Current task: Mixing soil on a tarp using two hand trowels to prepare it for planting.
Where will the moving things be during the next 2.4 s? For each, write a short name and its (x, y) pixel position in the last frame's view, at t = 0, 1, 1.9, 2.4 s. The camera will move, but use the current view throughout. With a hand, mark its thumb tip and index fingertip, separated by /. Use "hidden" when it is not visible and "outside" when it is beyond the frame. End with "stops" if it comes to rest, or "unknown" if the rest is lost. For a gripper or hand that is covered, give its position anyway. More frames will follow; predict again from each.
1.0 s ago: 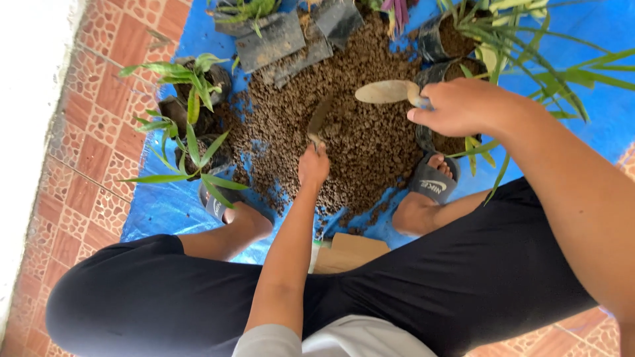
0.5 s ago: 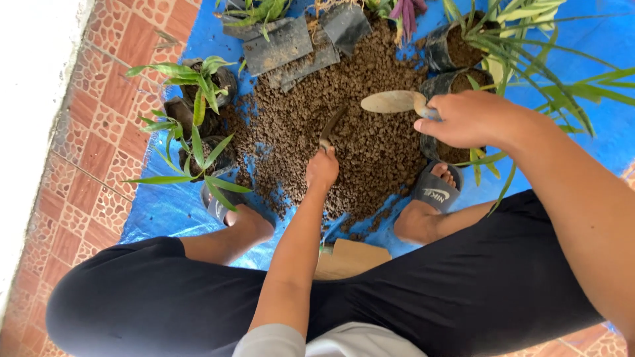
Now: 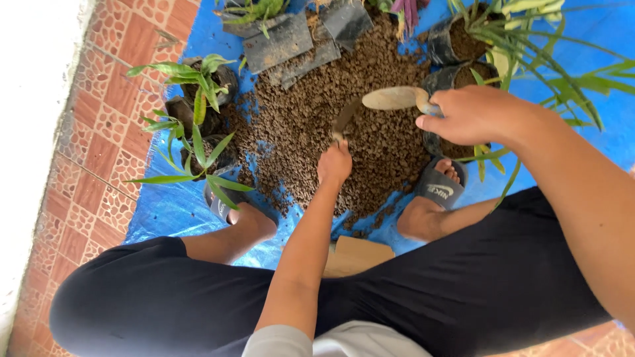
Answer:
dark curved hand trowel: (343, 121) (354, 124) (305, 126) (283, 133)
light metal trowel with gray-blue handle: (402, 98) (417, 105) (421, 95) (407, 95)
left hand: (342, 142)/(340, 155) (352, 143)/(347, 154) (304, 143)/(307, 142) (292, 151)/(295, 159)
right hand: (425, 121)/(441, 112) (447, 127)/(462, 113) (448, 118)/(468, 118) (436, 119)/(451, 115)

